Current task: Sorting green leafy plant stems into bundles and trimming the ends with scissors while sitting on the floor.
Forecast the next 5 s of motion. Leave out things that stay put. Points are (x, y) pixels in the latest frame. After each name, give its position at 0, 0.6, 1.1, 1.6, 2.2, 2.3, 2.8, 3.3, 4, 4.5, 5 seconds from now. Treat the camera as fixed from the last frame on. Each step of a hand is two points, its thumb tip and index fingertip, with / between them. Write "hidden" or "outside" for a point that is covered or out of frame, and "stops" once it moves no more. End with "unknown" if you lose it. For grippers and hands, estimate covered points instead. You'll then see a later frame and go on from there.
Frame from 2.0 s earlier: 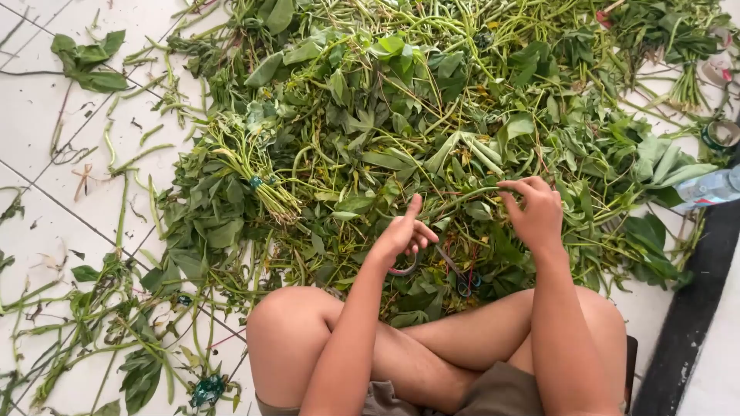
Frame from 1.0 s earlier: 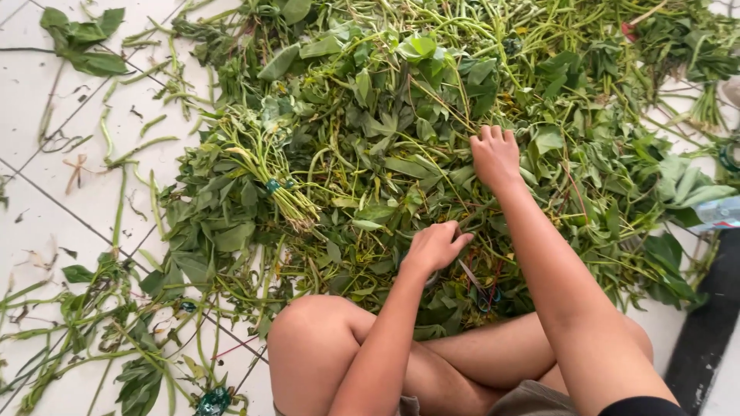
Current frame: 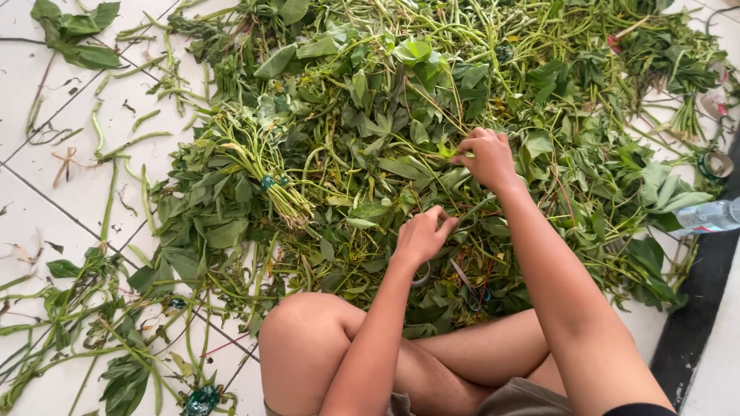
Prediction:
bunch of green stems: hidden (417, 179) (395, 184) (393, 192) (396, 188) (394, 188) (398, 183) (398, 189) (398, 187) (397, 184) (389, 187)
left hand: (451, 220)/(444, 225) (404, 179)/(425, 182) (402, 188)/(402, 185) (400, 199)/(403, 192) (404, 185)/(403, 189) (403, 185)/(402, 189) (403, 180)/(403, 178) (402, 185)/(409, 187) (401, 191)/(407, 185) (397, 187)/(403, 184) (394, 190)/(397, 193)
right hand: (453, 162)/(461, 156) (432, 169)/(432, 161) (439, 170)/(442, 163) (466, 147)/(463, 143) (406, 208)/(397, 179) (408, 206)/(399, 183) (419, 186)/(412, 186) (433, 170)/(424, 175) (447, 177)/(447, 170) (481, 133)/(476, 129) (515, 142)/(514, 141)

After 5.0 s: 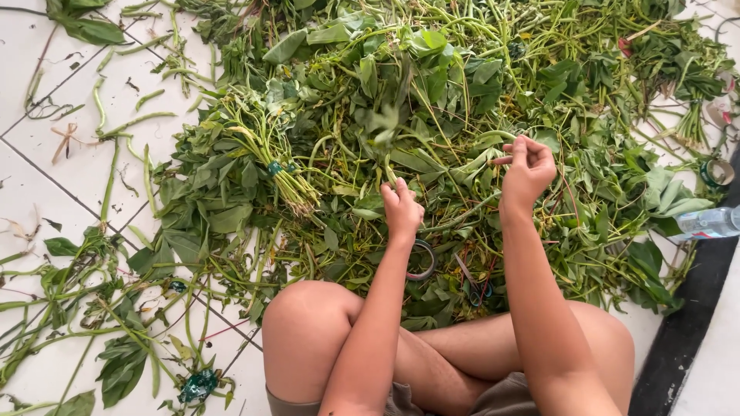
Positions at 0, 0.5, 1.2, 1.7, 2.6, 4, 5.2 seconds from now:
bunch of green stems: (392, 177) (401, 179) (405, 181) (373, 173) (366, 162) (370, 156) (366, 154)
left hand: (396, 181)/(399, 184) (410, 172)/(420, 189) (418, 178)/(425, 193) (381, 168)/(387, 171) (372, 159)/(384, 169) (382, 151)/(375, 150) (376, 151)/(369, 145)
right hand: (522, 138)/(521, 137) (422, 217)/(423, 211) (433, 212)/(429, 228) (403, 210)/(405, 210) (343, 149)/(349, 143) (350, 156)/(347, 144) (326, 142)/(322, 136)

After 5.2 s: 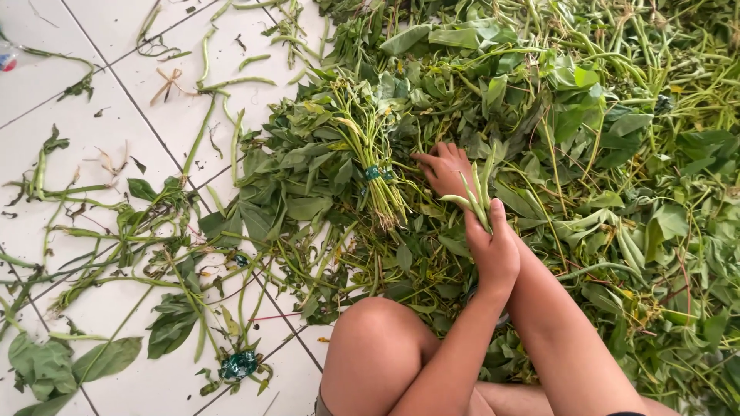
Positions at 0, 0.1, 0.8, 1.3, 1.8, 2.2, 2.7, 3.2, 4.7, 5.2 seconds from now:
bunch of green stems: (480, 202) (479, 201) (482, 205) (476, 199) (482, 203) (521, 234) (501, 225) (535, 252) (495, 213) (491, 216)
left hand: (496, 205)/(484, 193) (495, 205)/(479, 193) (498, 210)/(485, 194) (486, 205)/(486, 199) (493, 213)/(502, 221) (546, 240)/(519, 231) (516, 233)/(507, 242) (558, 262)/(536, 255) (510, 216)/(506, 220) (508, 218)/(503, 222)
right hand: (422, 166)/(418, 158) (420, 165)/(418, 158) (427, 159)/(438, 165) (437, 160)/(446, 164) (591, 197)/(581, 195) (535, 283)/(540, 278) (566, 300)/(560, 292) (549, 294)/(553, 290) (513, 196)/(505, 188) (540, 170)/(549, 179)

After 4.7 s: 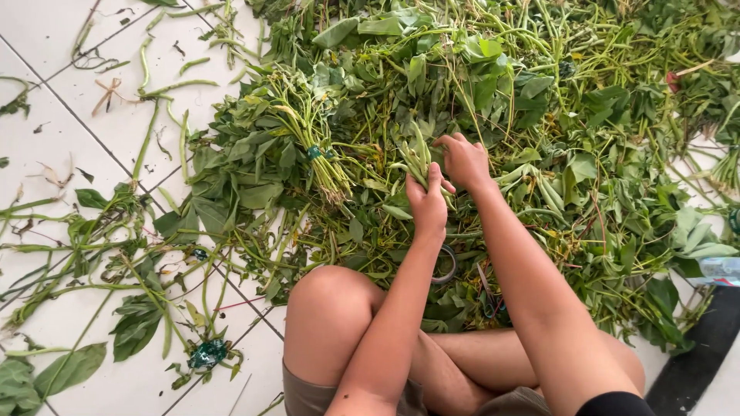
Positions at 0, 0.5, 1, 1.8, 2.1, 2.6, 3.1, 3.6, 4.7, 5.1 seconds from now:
bunch of green stems: (420, 164) (416, 167) (448, 174) (458, 220) (498, 243) (503, 232) (500, 218) (437, 182) (484, 223) (486, 227)
roll of green tape: (441, 265) (441, 265) (441, 265) (441, 265) (441, 265) (441, 265) (441, 265) (420, 251) (491, 253) (493, 258)
left hand: (432, 164)/(430, 168) (430, 166)/(428, 171) (455, 178)/(456, 191) (473, 221)/(458, 239) (515, 262)/(507, 267) (496, 253)/(492, 254) (493, 237)/(496, 235) (448, 200)/(445, 204) (504, 241)/(485, 244) (491, 251)/(484, 246)
right hand: (446, 154)/(438, 147) (460, 125)/(470, 133) (539, 227)/(525, 230) (480, 252)/(481, 268) (479, 240)/(469, 241) (502, 222)/(499, 224) (504, 230)/(500, 209) (429, 248)/(443, 247) (482, 244)/(482, 240) (493, 240)/(492, 232)

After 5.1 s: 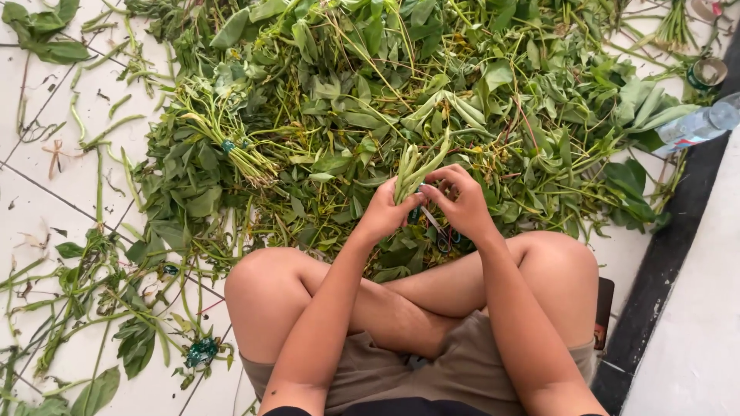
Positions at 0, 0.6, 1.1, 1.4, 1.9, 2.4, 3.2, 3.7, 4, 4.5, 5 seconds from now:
roll of green tape: (419, 203) (422, 206) (413, 203) (418, 199) (429, 201) (432, 209) (421, 224) (422, 222) (421, 228) (427, 227) (413, 216)
left hand: (423, 197)/(419, 194) (423, 205)/(423, 196) (414, 196)/(408, 192) (412, 191)/(404, 188) (429, 202)/(420, 197) (417, 190)/(402, 190) (406, 181)/(405, 185) (407, 193)/(414, 179) (408, 199)/(415, 177) (414, 201)/(417, 188) (398, 180)/(400, 180)
right hand: (425, 186)/(425, 179) (429, 192)/(430, 191) (421, 190)/(425, 191) (417, 190)/(422, 190) (438, 180)/(444, 182) (429, 189)/(430, 190) (412, 202)/(416, 204) (415, 192)/(417, 192) (414, 194)/(417, 194) (419, 190)/(423, 178) (416, 196)/(425, 188)

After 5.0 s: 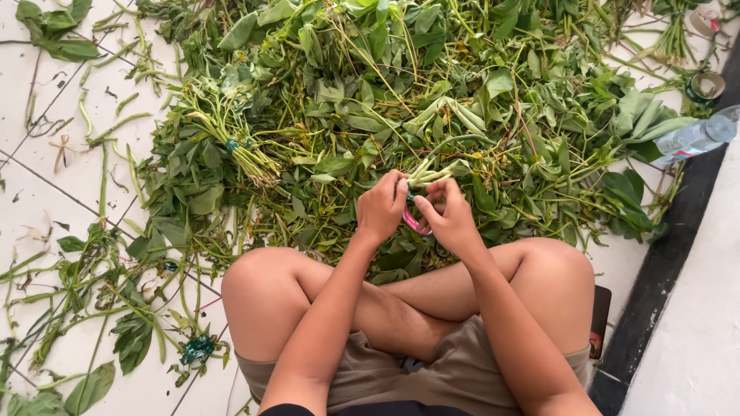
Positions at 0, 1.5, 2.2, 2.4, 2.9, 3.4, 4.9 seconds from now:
bunch of green stems: (423, 179) (415, 177) (426, 204) (429, 203) (419, 198) (437, 218) (406, 172)
roll of green tape: (417, 217) (407, 211) (415, 244) (416, 223) (418, 173) (422, 180) (403, 205)
left hand: (403, 182)/(405, 183) (404, 179)/(396, 183) (435, 214)/(423, 204) (437, 212)/(423, 204) (427, 199)/(413, 190) (432, 218)/(415, 210) (399, 178)/(392, 188)
right hand: (420, 199)/(429, 192) (416, 213)/(416, 209) (426, 186)/(430, 197) (427, 183)/(421, 203) (417, 182)/(418, 155) (424, 169)/(429, 148) (412, 208)/(415, 203)

